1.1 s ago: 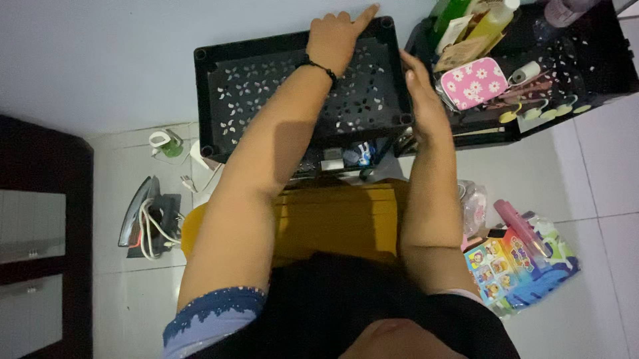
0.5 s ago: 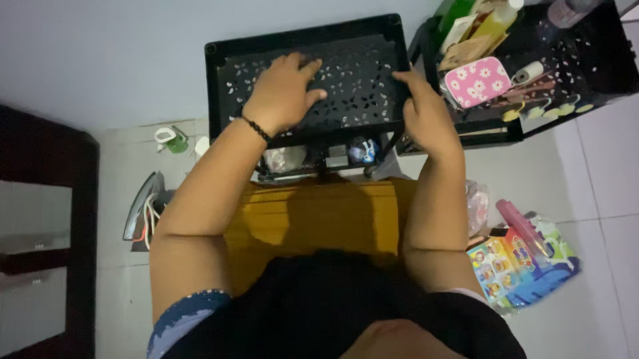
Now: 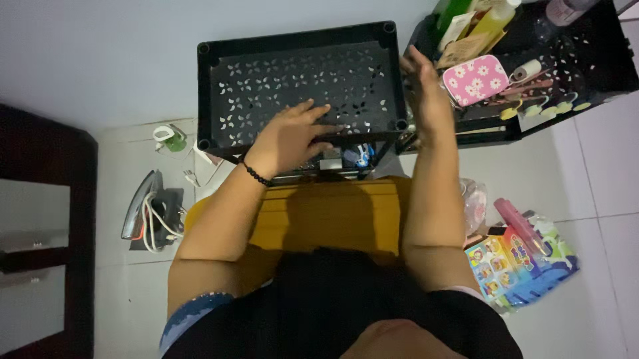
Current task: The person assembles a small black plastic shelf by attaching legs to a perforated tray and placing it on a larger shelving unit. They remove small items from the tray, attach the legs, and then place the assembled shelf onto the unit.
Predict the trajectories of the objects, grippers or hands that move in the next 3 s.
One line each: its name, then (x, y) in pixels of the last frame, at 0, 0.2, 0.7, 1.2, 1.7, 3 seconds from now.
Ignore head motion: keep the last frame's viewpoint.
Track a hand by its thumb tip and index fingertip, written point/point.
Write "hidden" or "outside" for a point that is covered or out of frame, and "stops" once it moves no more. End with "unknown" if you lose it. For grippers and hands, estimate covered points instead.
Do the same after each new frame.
black plastic shelf with empty perforated top tray: (302, 88) (302, 87) (302, 89) (304, 89) (306, 77) (315, 88)
left hand: (329, 149)/(337, 129) (330, 147)/(338, 129) (331, 145)/(340, 127) (332, 145)/(338, 125) (345, 130)/(353, 109) (232, 132)/(213, 104)
right hand: (425, 66)/(410, 50) (403, 49)/(388, 41) (390, 36)/(376, 34) (382, 42)/(377, 40) (406, 89)/(405, 54) (422, 106)/(422, 86)

